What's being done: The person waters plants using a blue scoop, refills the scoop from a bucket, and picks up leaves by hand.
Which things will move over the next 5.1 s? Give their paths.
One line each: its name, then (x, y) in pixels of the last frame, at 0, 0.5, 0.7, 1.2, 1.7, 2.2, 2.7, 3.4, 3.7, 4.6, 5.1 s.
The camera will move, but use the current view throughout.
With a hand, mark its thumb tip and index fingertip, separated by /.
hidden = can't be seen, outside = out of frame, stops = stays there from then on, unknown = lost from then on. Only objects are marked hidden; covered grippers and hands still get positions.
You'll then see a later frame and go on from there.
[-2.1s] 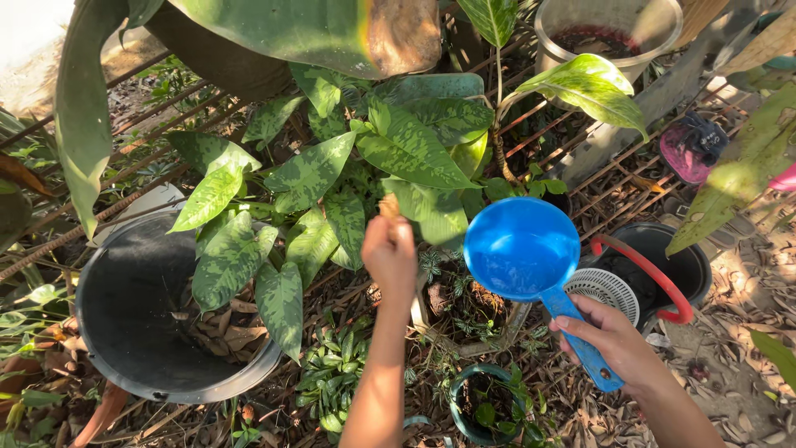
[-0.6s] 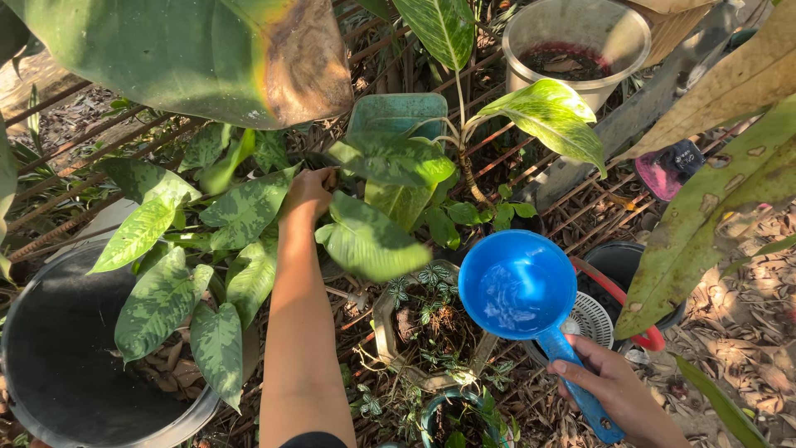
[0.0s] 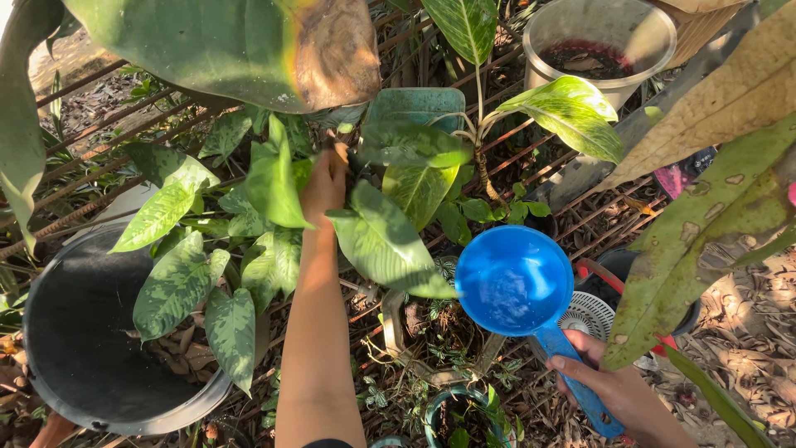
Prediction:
blue plastic scoop: (521, 292) (525, 295) (517, 293) (519, 293) (585, 367) (576, 370) (379, 336) (206, 403) (185, 390) (201, 376) (194, 375)
bunch of dry brown leaves: hidden (309, 233) (283, 304) (396, 373) hidden hidden hidden hidden hidden hidden hidden
left hand: (340, 164)/(336, 157) (304, 232)/(304, 230) (291, 299)/(293, 298) (394, 371)/(402, 370) outside/(551, 439) (539, 403)/(540, 390) (409, 399)/(433, 378) (242, 443)/(270, 414) (213, 439)/(242, 405) (221, 425)/(253, 410) (217, 421)/(247, 408)
right hand: (552, 355)/(549, 351) (565, 359)/(559, 343) (563, 363)/(552, 339) (563, 375)/(553, 360) outside outside (437, 415)/(426, 396) (270, 244)/(265, 240) (287, 200)/(281, 193) (303, 170)/(281, 186) (321, 181)/(305, 184)

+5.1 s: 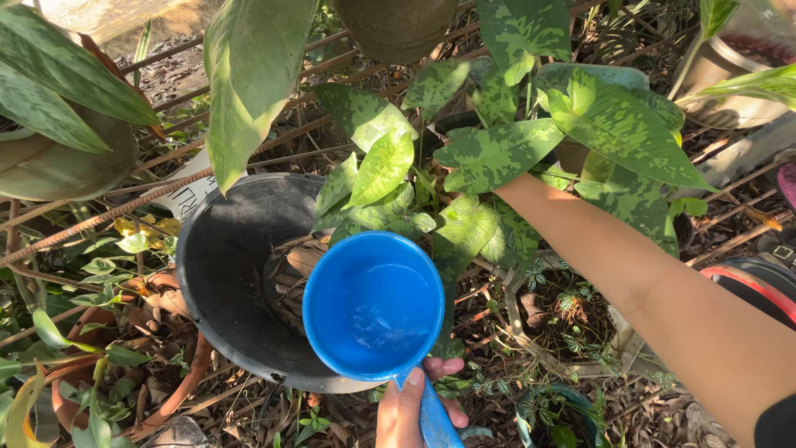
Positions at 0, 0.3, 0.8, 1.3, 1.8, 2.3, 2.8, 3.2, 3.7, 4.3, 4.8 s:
right hand: (467, 141)/(447, 144) (466, 123)/(446, 132) (450, 142)/(435, 150) (452, 141)/(438, 146) (465, 128)/(439, 142) (448, 140)/(432, 145) (454, 144)/(446, 155) (454, 136)/(449, 146) (443, 162)/(437, 170) (432, 182)/(430, 184) (437, 183)/(433, 184)

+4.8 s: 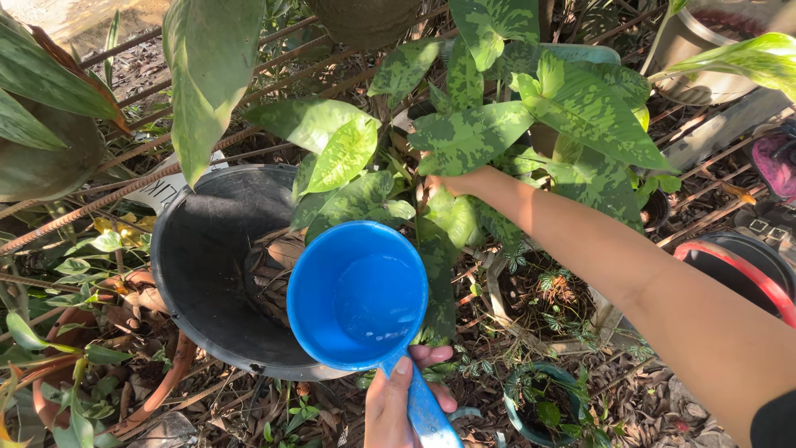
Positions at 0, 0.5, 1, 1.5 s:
right hand: (423, 167)/(420, 168) (430, 169)/(412, 159) (423, 191)/(420, 181) (446, 193)/(427, 183)

